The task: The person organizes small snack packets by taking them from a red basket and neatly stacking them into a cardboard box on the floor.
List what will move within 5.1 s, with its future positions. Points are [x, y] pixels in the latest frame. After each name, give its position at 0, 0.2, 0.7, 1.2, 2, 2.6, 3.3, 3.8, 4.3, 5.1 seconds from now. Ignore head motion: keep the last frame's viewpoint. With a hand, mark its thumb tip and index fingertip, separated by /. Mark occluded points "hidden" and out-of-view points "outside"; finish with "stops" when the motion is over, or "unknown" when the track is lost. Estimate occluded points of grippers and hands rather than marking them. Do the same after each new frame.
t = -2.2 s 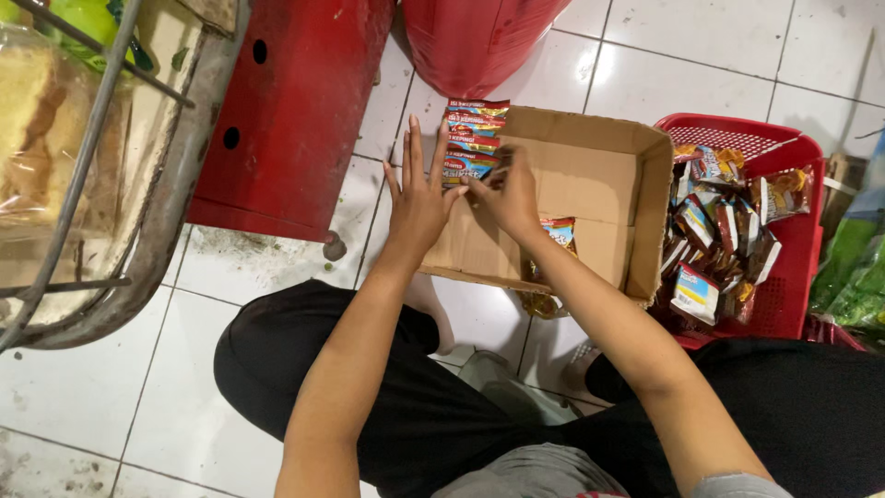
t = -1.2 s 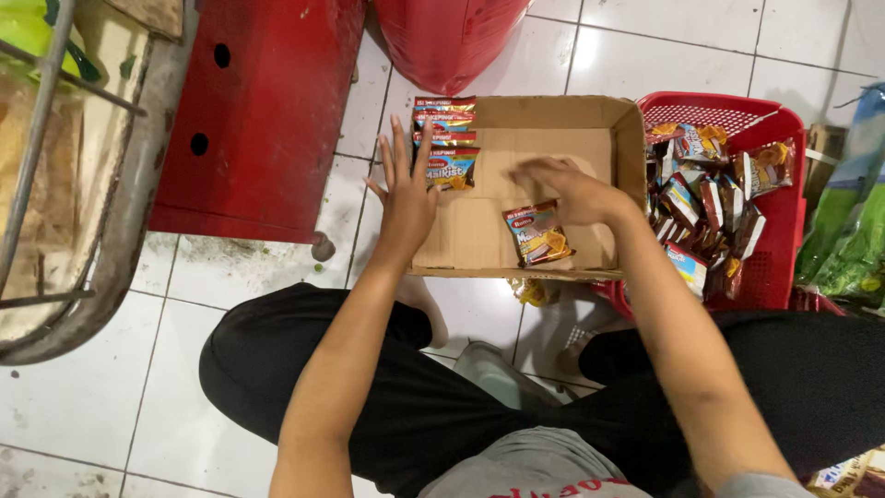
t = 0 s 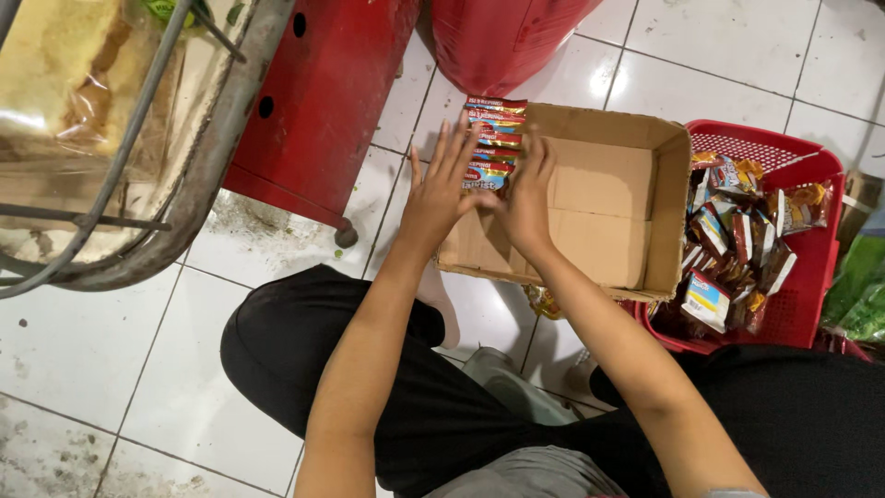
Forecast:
Malkist snack packet: [487, 176] [486, 170] [491, 166] [485, 130] stops
Malkist snack packet: hidden hidden hidden hidden hidden hidden hidden [791, 208] [717, 207] [690, 179]
Malkist snack packet: hidden hidden hidden hidden hidden hidden [706, 210] [724, 213] [710, 185] [684, 159]
left hand: [487, 202]/[476, 127] [462, 184]/[493, 134] [476, 180]/[492, 123] [534, 192]/[550, 126] [647, 218]/[655, 170] [665, 216]/[678, 181] [695, 228]/[710, 193] [720, 228]/[706, 190] [706, 188]/[701, 171] [695, 170]/[677, 152]
right hand: [477, 189]/[533, 129] [475, 192]/[523, 135] [478, 190]/[512, 130] [566, 192]/[590, 138] [661, 189]/[672, 168] [649, 241]/[689, 197] [707, 247]/[710, 228] [782, 249]/[806, 246] [720, 240]/[741, 223] [740, 210]/[769, 186]

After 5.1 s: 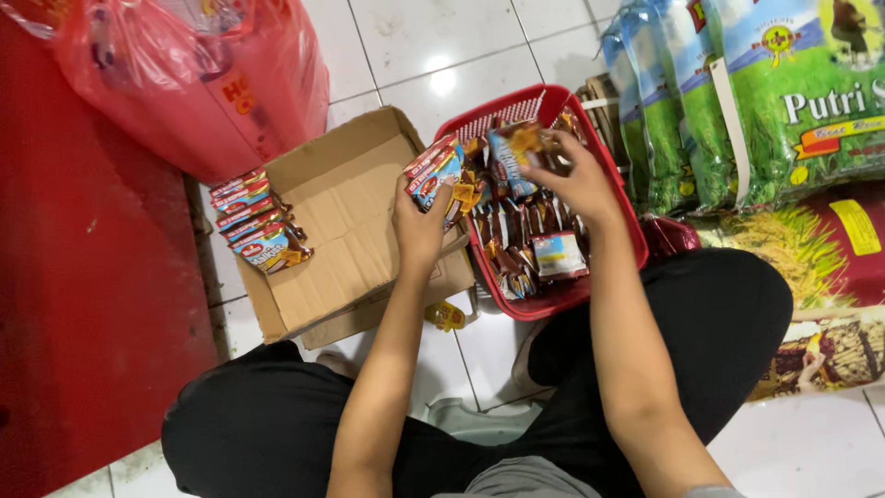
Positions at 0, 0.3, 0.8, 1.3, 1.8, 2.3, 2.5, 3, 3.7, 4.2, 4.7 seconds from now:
Malkist snack packet: [517, 155] [500, 154] [412, 218] [309, 309] [282, 241] [263, 269] [269, 258] [262, 255] [252, 252] stops
Malkist snack packet: [454, 187] [441, 206] [298, 330] [91, 491] [68, 446] [21, 444] [37, 441] [56, 436] [171, 348] [149, 369] [149, 369]
Malkist snack packet: [437, 174] [426, 178] [347, 241] [227, 353] [166, 345] [121, 356] [137, 349] [163, 347] [128, 356] [156, 351] [267, 283]
Malkist snack packet: hidden hidden hidden hidden hidden [85, 341] [106, 331] [139, 321] [85, 335] [135, 328] [125, 357]
left hand: [448, 180]/[431, 170] [431, 173]/[425, 162] [374, 230]/[355, 208] [243, 337]/[239, 308] [200, 342]/[169, 324] [151, 341]/[124, 329] [166, 339]/[137, 323] [184, 327]/[176, 309] [129, 338]/[125, 326] [159, 334]/[145, 320] [132, 335]/[142, 319]
right hand: [526, 174]/[538, 137] [520, 168]/[518, 143] [434, 225]/[433, 185] [331, 304]/[323, 281] [295, 240]/[290, 228] [281, 275]/[271, 243] [282, 269]/[284, 224] [253, 307]/[247, 277] [288, 276]/[282, 245] [287, 263]/[281, 220] [273, 285]/[279, 262]

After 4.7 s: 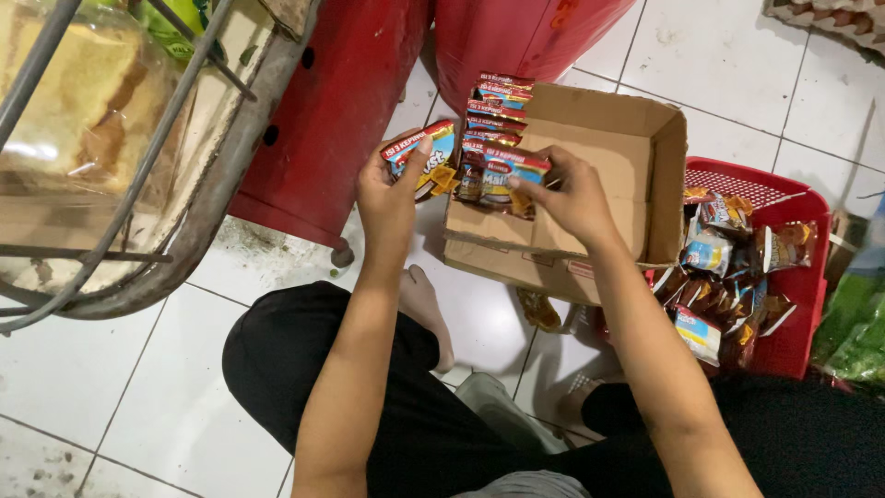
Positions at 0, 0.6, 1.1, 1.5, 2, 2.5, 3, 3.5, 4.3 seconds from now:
Malkist snack packet: [512, 178] [494, 172] stops
Malkist snack packet: [425, 159] [470, 178] [487, 199] [486, 191] [487, 189] [495, 188] [552, 193] [618, 199] [618, 199]
left hand: [425, 145]/[425, 138] [470, 169]/[456, 164] [480, 224]/[460, 151] [492, 236]/[452, 164] [491, 236]/[455, 164] [484, 209]/[456, 138] [538, 205]/[537, 129] [686, 274]/[744, 238] [716, 245]/[722, 189]
right hand: [513, 183]/[525, 168] [517, 155]/[526, 144] [492, 213]/[519, 185] [484, 208]/[508, 173] [483, 198]/[517, 148] [488, 202]/[536, 142] [537, 223]/[560, 163] [659, 255]/[685, 238] [745, 267]/[769, 249]

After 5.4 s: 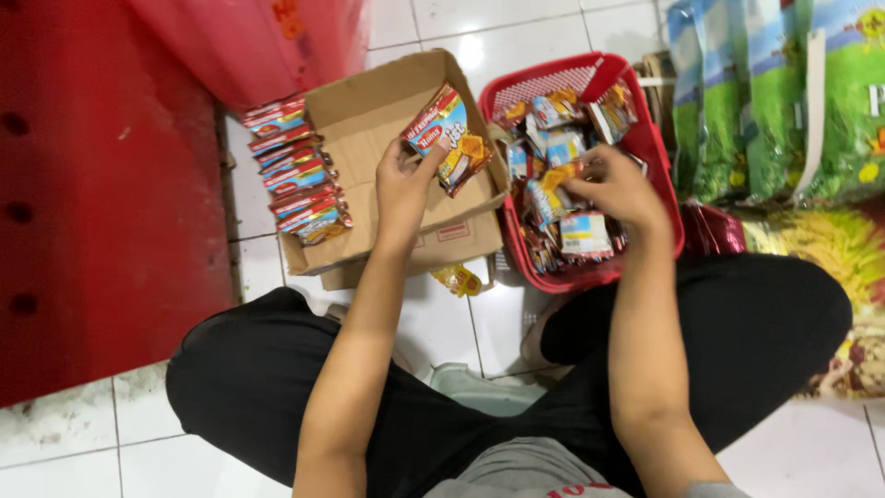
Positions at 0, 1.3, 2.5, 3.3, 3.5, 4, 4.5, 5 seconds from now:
Malkist snack packet: [553, 194] [294, 240] [241, 302] [241, 302] [241, 302] hidden hidden hidden
Malkist snack packet: [449, 141] [229, 223] [324, 185] [289, 242] [293, 246] hidden hidden hidden
Malkist snack packet: [438, 122] [201, 220] [206, 267] [213, 278] [205, 276] [262, 261] [328, 165] [276, 198]
left hand: [441, 143]/[433, 128] [221, 238]/[219, 221] [186, 251]/[193, 239] [209, 258]/[205, 251] [200, 258]/[197, 249] [240, 245]/[237, 229] [302, 229]/[283, 211] [290, 229]/[279, 214]
right hand: [569, 186]/[577, 169] [313, 252]/[327, 212] [337, 211]/[334, 179] [309, 262]/[305, 231] [312, 266]/[310, 253] [298, 272]/[291, 236] [342, 172]/[347, 141] [313, 199]/[296, 180]

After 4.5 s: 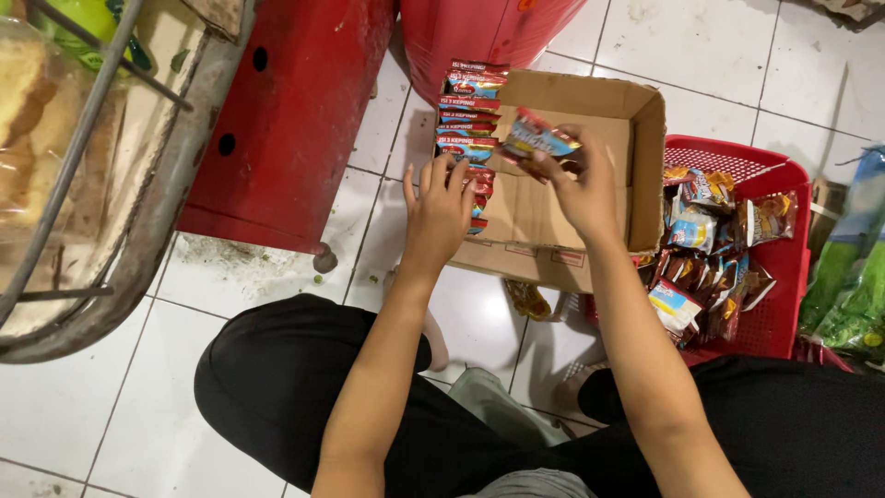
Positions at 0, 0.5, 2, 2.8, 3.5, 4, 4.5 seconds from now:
Malkist snack packet: [539, 144] [471, 151] [466, 155] hidden hidden hidden hidden
left hand: [474, 188]/[465, 165] [467, 183]/[462, 166] [446, 178]/[437, 144] [465, 191]/[451, 150] [460, 184]/[449, 145] [486, 193]/[474, 152] [675, 271]/[710, 244]
right hand: [539, 155]/[558, 130] [493, 167]/[489, 143] [505, 135]/[516, 108] [518, 103]/[494, 102] [524, 135]/[480, 132] [550, 169]/[532, 154] [659, 283]/[690, 274]

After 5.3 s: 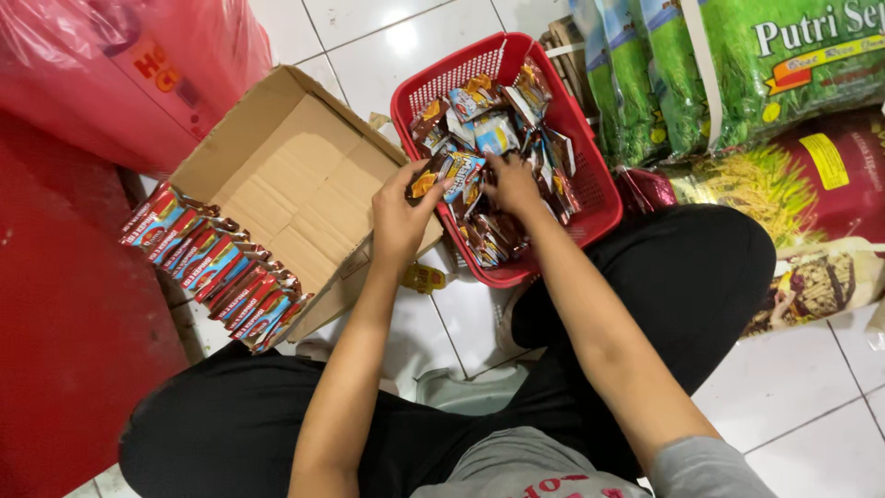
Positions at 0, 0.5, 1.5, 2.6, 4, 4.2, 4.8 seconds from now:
Malkist snack packet: [448, 180] [416, 180] [351, 215] [269, 241] [241, 214] [245, 214] [229, 235]
bunch of Malkist snack packets: hidden [509, 176] [391, 152] [343, 189] [297, 190] stops
left hand: [447, 182]/[429, 164] [417, 184]/[403, 173] [342, 213]/[330, 210] [261, 243]/[243, 228] [234, 279]/[200, 257] [254, 274]/[210, 256] [260, 286]/[218, 264]
right hand: [482, 185]/[490, 151] [495, 193]/[503, 171] [426, 136]/[424, 113] [383, 232]/[342, 212] [251, 230]/[270, 217] [254, 228]/[269, 213] [245, 244]/[237, 220]

